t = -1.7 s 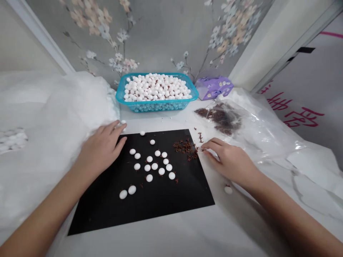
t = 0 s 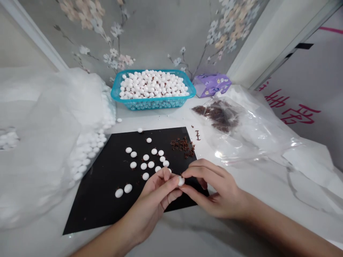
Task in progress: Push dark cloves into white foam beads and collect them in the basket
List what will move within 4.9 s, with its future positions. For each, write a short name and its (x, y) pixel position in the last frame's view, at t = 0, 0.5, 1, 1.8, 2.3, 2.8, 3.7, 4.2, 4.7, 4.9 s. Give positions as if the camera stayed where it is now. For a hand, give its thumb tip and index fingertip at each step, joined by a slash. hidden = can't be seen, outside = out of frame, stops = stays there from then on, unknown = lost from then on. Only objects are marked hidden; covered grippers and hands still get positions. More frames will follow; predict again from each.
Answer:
white foam bead: (181, 181) (178, 180) (179, 183) (120, 151) stops
white foam bead: (119, 120) (119, 120) (119, 120) (119, 120) (119, 120) (119, 120) (165, 150) (207, 178) (197, 174) (193, 172)
dark clove: hidden hidden hidden hidden hidden (184, 159) (194, 153) stops
left hand: (178, 178)/(167, 187) (176, 176)/(167, 183) (177, 178)/(165, 184) (125, 140)/(122, 133) (118, 130)/(119, 121) (132, 120)/(134, 116) (149, 112)/(148, 118) (212, 178)/(202, 174) (200, 175)/(199, 173) (196, 173)/(196, 172)
right hand: (188, 186)/(184, 182) (186, 184)/(182, 181) (186, 187)/(183, 181) (193, 160)/(187, 155) (193, 158)/(186, 157) (191, 160)/(184, 160) (199, 152)/(198, 154) (197, 156)/(196, 154) (199, 156)/(194, 152) (200, 154)/(196, 154)

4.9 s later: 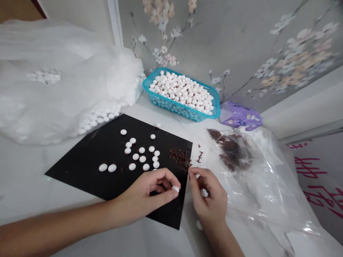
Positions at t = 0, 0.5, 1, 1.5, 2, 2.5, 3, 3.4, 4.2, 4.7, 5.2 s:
white foam bead: (176, 189) (174, 180) (176, 180) (176, 181) (176, 183) (176, 185) hidden hidden (172, 183) (174, 182) hidden
white foam bead: (199, 224) (199, 224) (199, 224) (199, 224) (199, 224) (199, 224) (199, 224) (199, 224) (199, 224) (199, 224) (186, 215)
dark clove: (189, 170) (184, 180) (180, 182) (180, 183) (180, 183) hidden hidden hidden hidden hidden hidden
left hand: (179, 191)/(179, 190) (176, 183)/(177, 180) (177, 181)/(179, 180) (177, 184)/(177, 180) (177, 187)/(177, 183) (179, 188)/(177, 185) (178, 185)/(176, 187) (178, 185)/(175, 190) (173, 187)/(177, 184) (197, 232)/(197, 218) (189, 218)/(187, 217)
right hand: (193, 176)/(189, 173) (188, 182)/(186, 177) (183, 185)/(180, 184) (183, 185)/(181, 187) (182, 186)/(180, 183) (181, 188)/(179, 187) (182, 191)/(184, 185) (179, 194)/(177, 193) (212, 179)/(202, 184) (229, 174)/(220, 180) (225, 173)/(220, 179)

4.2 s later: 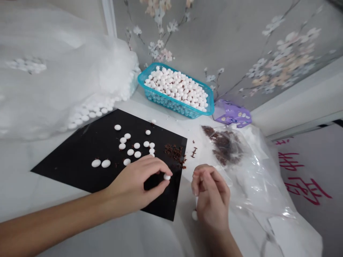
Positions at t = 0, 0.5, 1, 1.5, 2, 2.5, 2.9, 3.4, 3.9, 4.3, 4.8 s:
white foam bead: (195, 215) (195, 215) (181, 206) (168, 199) hidden hidden hidden hidden hidden hidden hidden
white foam bead: (96, 163) (96, 163) (96, 163) (96, 163) (96, 163) (96, 163) (96, 163) (96, 163) (96, 163) (117, 162) hidden
white foam bead: (106, 163) (106, 163) (106, 163) (106, 163) (106, 163) (106, 163) (106, 163) (106, 163) (106, 163) (127, 161) hidden
handful of white foam beads: hidden hidden hidden hidden hidden (138, 149) (145, 146) (140, 150) (135, 148) (135, 150) (148, 142)
left hand: (168, 180)/(172, 178) (191, 222)/(190, 210) (184, 210)/(182, 209) (169, 196)/(167, 199) (173, 199)/(178, 184) (155, 180)/(161, 182) (142, 168)/(147, 162) (133, 158)/(142, 143) (107, 175)/(100, 130) (132, 167)/(126, 123) (155, 155)/(152, 119)
right hand: (205, 172)/(196, 177) (221, 167)/(212, 173) (218, 167)/(213, 172) (216, 168)/(211, 172) (215, 166)/(209, 171) (211, 166)/(207, 172) (210, 166)/(208, 172) (210, 165)/(208, 171) (209, 168)/(208, 173) stops

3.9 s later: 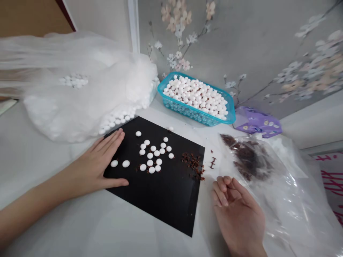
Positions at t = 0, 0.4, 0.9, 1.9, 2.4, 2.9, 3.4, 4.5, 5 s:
white foam bead: (114, 163) (137, 166) hidden hidden hidden hidden hidden hidden hidden
white foam bead: (126, 163) (146, 165) hidden hidden hidden hidden hidden hidden hidden
handful of white foam beads: (154, 153) (154, 155) (166, 148) (172, 154) (166, 152) (168, 155) (168, 153) (172, 164) (171, 167)
left hand: (129, 177)/(125, 135) (150, 172)/(147, 128) (173, 162)/(169, 126) (180, 162)/(186, 156) (176, 147)/(181, 139) (174, 170)/(182, 159) (179, 151)/(185, 144) (178, 185)/(184, 154) (173, 177)/(178, 162)
right hand: (232, 181)/(230, 186) (231, 181)/(230, 186) (230, 179)/(229, 185) (230, 178)/(227, 184) (231, 177)/(228, 184) (231, 178)/(227, 184) (232, 178)/(228, 184) (213, 183)/(206, 185) (184, 195)/(178, 178)

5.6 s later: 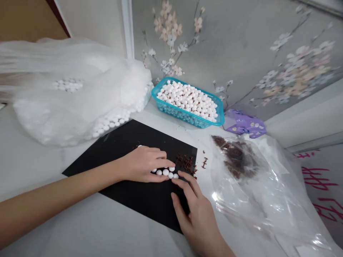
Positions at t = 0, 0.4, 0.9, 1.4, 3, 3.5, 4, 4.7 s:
handful of white foam beads: (163, 171) (162, 170) (160, 166) (159, 165) (182, 65) hidden hidden hidden
left hand: (167, 176)/(173, 167) (166, 173)/(167, 166) (163, 169)/(167, 165) (165, 168)/(167, 166) (193, 71)/(190, 70) (194, 78)/(194, 74) (173, 87)/(176, 83) (163, 184)/(175, 164)

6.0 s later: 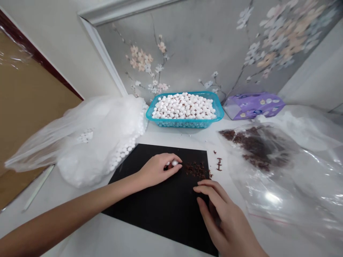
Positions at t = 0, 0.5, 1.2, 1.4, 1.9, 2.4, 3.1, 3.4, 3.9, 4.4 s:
small handful of white foam beads: (173, 163) (149, 149) (148, 150) (149, 150) (150, 151) (156, 113) (169, 88) hidden hidden hidden
left hand: (180, 166)/(181, 164) (152, 135)/(155, 137) (152, 140)/(156, 140) (153, 141)/(155, 140) (153, 140)/(155, 141) (159, 102)/(164, 106) (174, 81)/(175, 86) (162, 81)/(164, 93) (149, 158)/(152, 162) (165, 173)/(166, 173)
right hand: (204, 200)/(195, 190) (203, 200)/(195, 193) (203, 200)/(195, 193) (202, 200)/(195, 193) (202, 200)/(195, 193) (199, 199)/(192, 194) (196, 193)/(190, 193) (198, 194)/(192, 193) (200, 198)/(194, 193) (201, 198)/(194, 194)

